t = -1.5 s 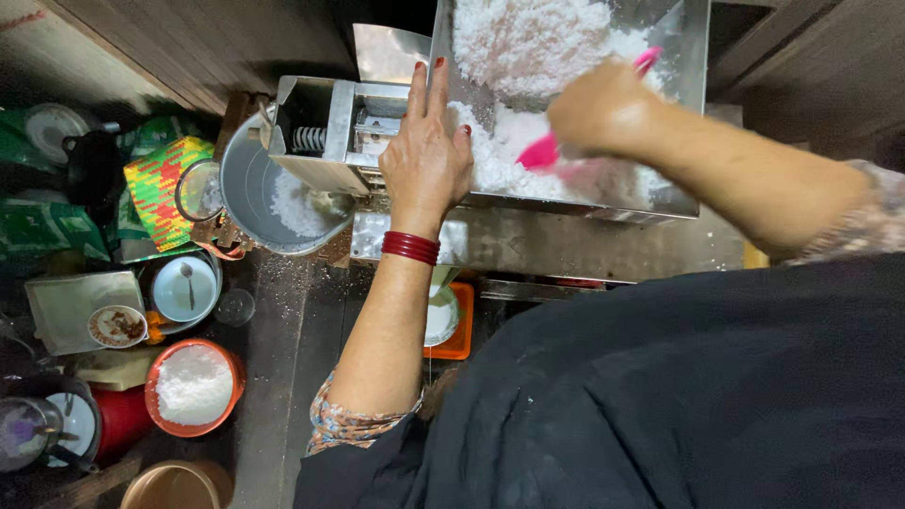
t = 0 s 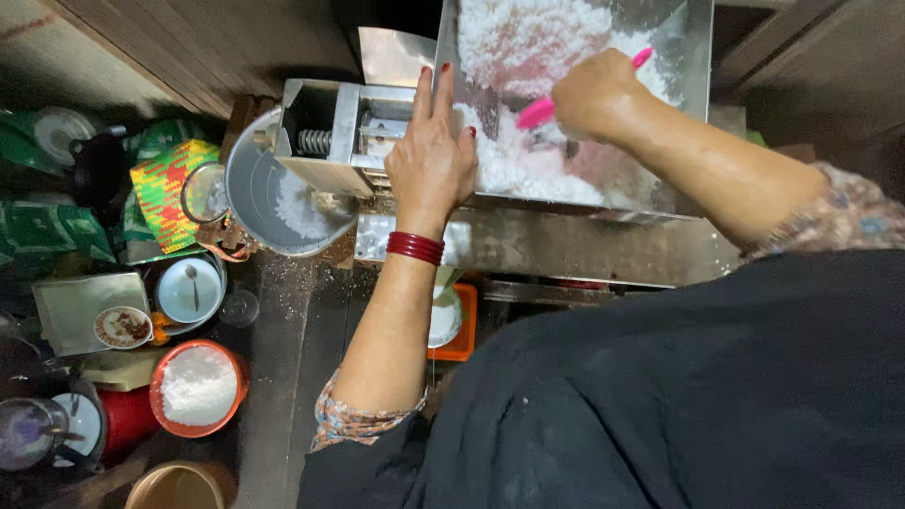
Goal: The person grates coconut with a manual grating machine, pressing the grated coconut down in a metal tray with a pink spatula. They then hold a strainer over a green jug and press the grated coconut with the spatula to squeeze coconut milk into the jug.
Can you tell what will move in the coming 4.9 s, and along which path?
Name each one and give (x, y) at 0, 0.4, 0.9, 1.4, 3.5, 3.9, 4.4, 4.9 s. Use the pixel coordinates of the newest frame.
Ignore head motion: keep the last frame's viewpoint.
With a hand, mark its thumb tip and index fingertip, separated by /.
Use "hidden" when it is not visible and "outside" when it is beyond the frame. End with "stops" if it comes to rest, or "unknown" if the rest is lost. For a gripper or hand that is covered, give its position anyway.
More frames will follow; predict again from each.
pink plastic spatula: (566, 99) (580, 85) (567, 124) (561, 145) outside (560, 60) (544, 116) (525, 127)
left hand: (466, 135)/(441, 62) (469, 133)/(443, 61) (468, 135)/(445, 62) (468, 134)/(444, 62) (465, 135)/(440, 66) (432, 100)/(384, 43) (431, 99)/(381, 52) (432, 98)/(381, 53)
right hand: (568, 118)/(576, 116) (585, 101)/(593, 99) (564, 135)/(580, 131) (560, 154)/(569, 149) (543, 12)/(541, 2) (563, 66)/(547, 58) (548, 124)/(551, 123) (538, 142)/(539, 140)

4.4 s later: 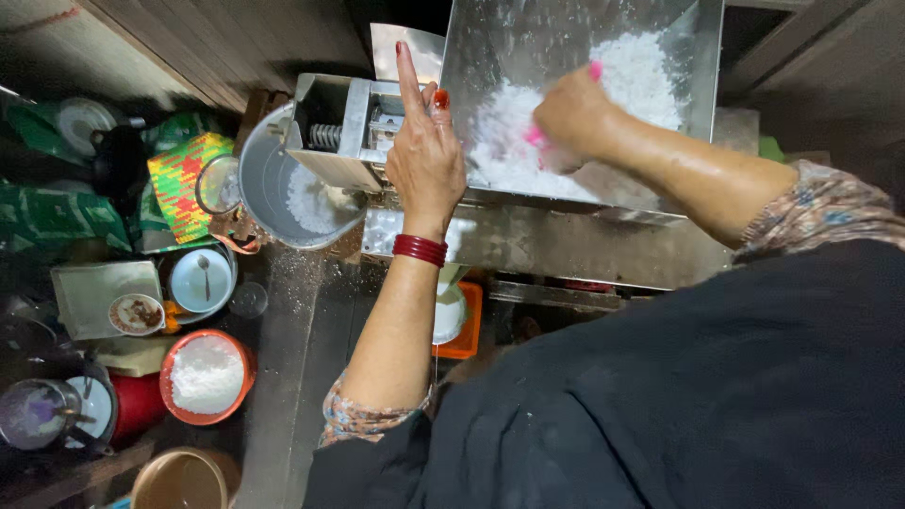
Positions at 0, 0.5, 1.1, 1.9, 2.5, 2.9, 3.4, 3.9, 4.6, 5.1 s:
pink plastic spatula: (556, 116) (536, 126) (625, 183) (701, 185) (637, 84) (692, 97) (662, 19) (610, 48) (607, 74) (589, 98)
left hand: (442, 95)/(394, 48) (443, 95)/(394, 49) (456, 97)/(410, 50) (463, 109)/(415, 51) (457, 115)/(413, 61) (461, 120)/(418, 65) (456, 124)/(412, 68) (459, 123)/(414, 67) (462, 121)/(417, 66) (466, 124)/(420, 68)
right hand: (559, 125)/(563, 123) (549, 142)/(550, 140) (632, 187)/(626, 182) (690, 188)/(690, 193) (652, 98)/(660, 109) (673, 114)/(690, 114) (653, 43)/(666, 42) (608, 64)/(608, 63) (593, 95)/(600, 94) (603, 123)/(609, 124)

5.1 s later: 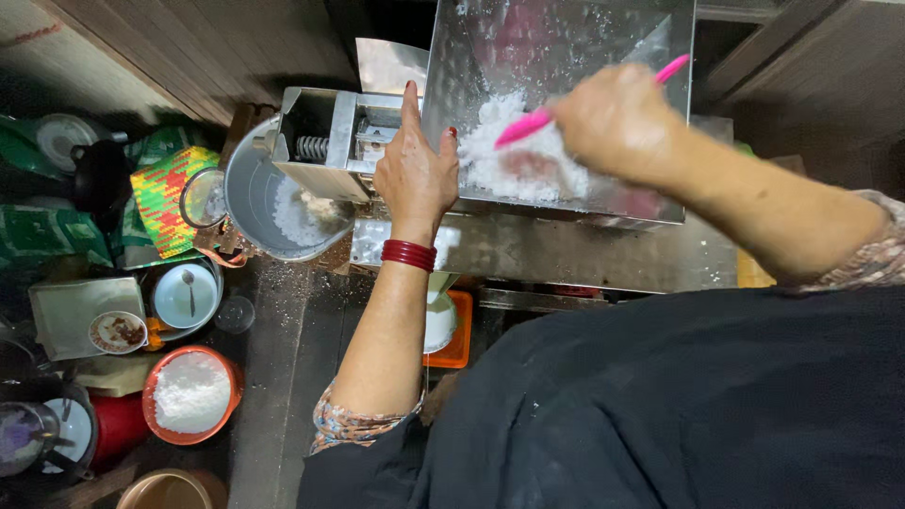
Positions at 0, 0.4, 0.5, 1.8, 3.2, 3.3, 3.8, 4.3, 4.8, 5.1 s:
pink plastic spatula: (568, 107) (562, 131) (556, 126) (562, 121) (577, 100) (556, 85) (570, 105) (551, 127) (564, 134) (550, 151)
right hand: (583, 131)/(589, 133) (548, 163)/(556, 160) (551, 138)/(560, 137) (565, 131)/(566, 125) (588, 109)/(596, 114) (582, 90)/(543, 94) (579, 111)/(584, 112) (559, 133)/(565, 135) (568, 140)/(578, 148) (563, 161)/(576, 162)

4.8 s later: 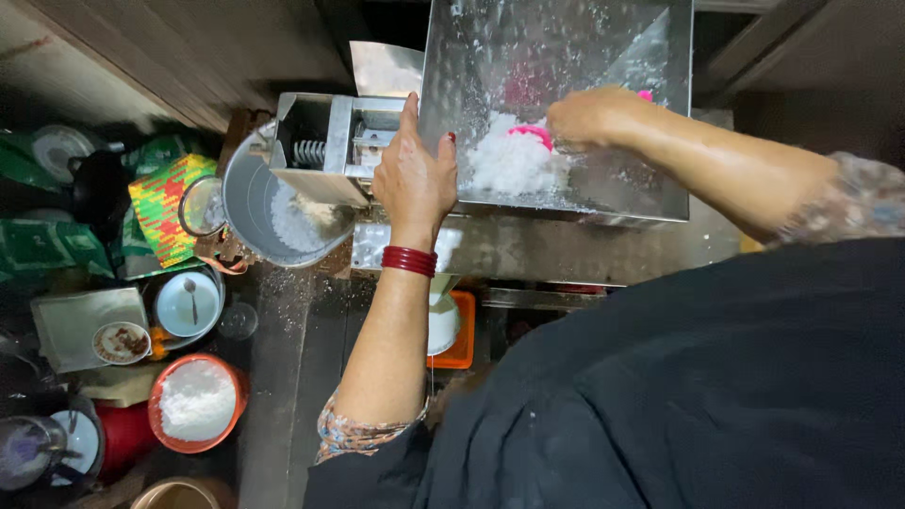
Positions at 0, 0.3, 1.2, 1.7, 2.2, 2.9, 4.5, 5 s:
pink plastic spatula: (563, 130) (550, 148) (569, 97) (539, 110) (550, 117) (552, 79) hidden (352, 296)
left hand: (449, 140)/(407, 93) (449, 141)/(408, 92) (449, 141)/(409, 92) (450, 140)/(408, 94) (450, 140)/(410, 94) (454, 127)/(411, 87) (327, 393)/(309, 396) (326, 298)/(305, 288)
right hand: (567, 136)/(577, 144) (563, 158)/(576, 159) (559, 110)/(568, 110) (543, 129)/(547, 116) (559, 132)/(567, 131) (556, 104)/(560, 95) (588, 130)/(588, 118) (351, 302)/(345, 274)

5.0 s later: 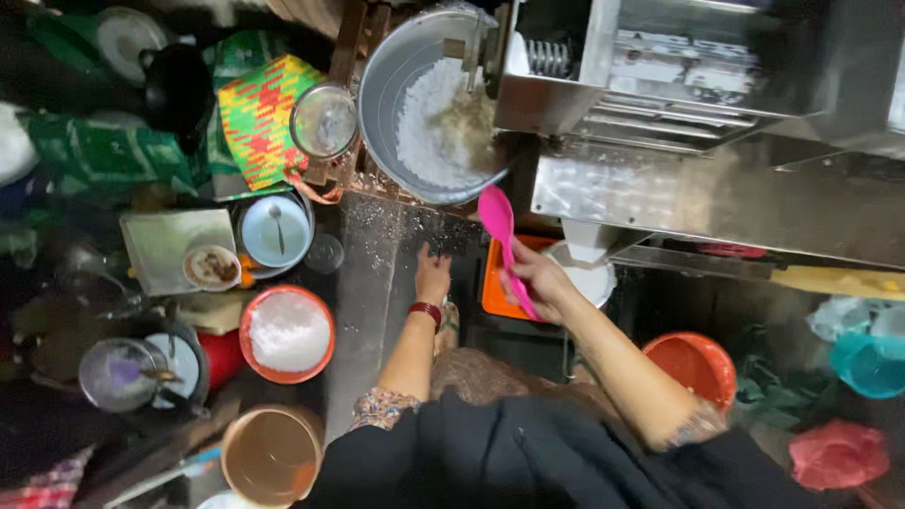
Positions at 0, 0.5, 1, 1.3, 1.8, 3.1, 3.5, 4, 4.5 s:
pink plastic spatula: (506, 247) (460, 167) (461, 149) (468, 156) (460, 184) (640, 284) (636, 287) (617, 294) (611, 301)
left hand: (450, 243)/(421, 228) (433, 182)/(375, 153) (436, 183)/(377, 152) (435, 190)/(378, 157) (515, 306)/(481, 269) (518, 329)/(535, 316) (520, 309)/(537, 301) stops
right hand: (507, 254)/(496, 221) (455, 131)/(456, 131) (439, 151)/(461, 120) (445, 157)/(454, 133) (464, 216)/(461, 199) (638, 314)/(644, 287) (635, 312)/(644, 288) (619, 313)/(622, 294) (617, 312)/(612, 292)

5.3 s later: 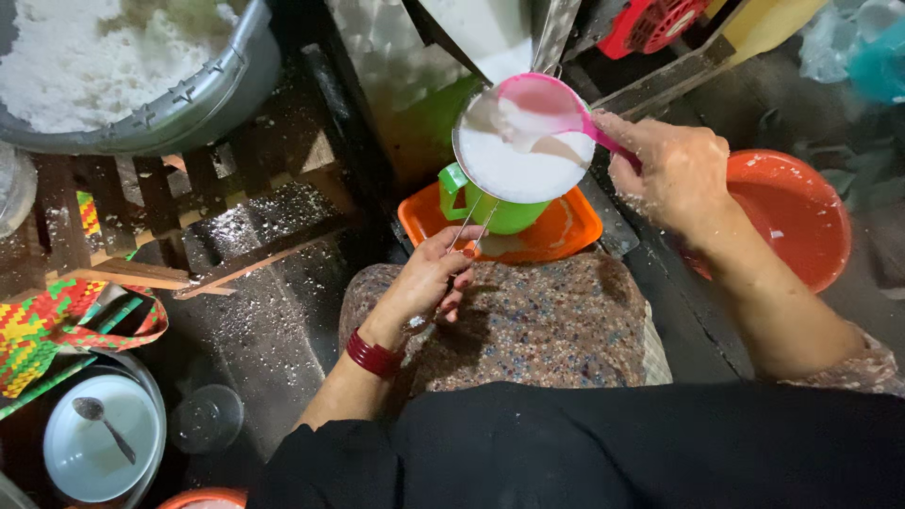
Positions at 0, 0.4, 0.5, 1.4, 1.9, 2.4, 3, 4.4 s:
pink plastic spatula: (583, 124) (604, 106) (590, 121) (566, 167) (577, 136) (594, 106) (579, 141) (587, 129)
left hand: (466, 264)/(481, 232) (468, 261)/(483, 229) (467, 261)/(483, 229) (470, 252)/(487, 227) (469, 254)/(487, 237) (469, 254)/(487, 234) (475, 242)/(488, 225) (476, 243)/(491, 228)
right hand: (618, 156)/(599, 117) (623, 150)/(607, 107) (610, 159)/(600, 118) (583, 171)/(564, 153) (603, 159)/(592, 128) (607, 141)/(599, 104) (578, 156)/(587, 133) (613, 149)/(599, 123)

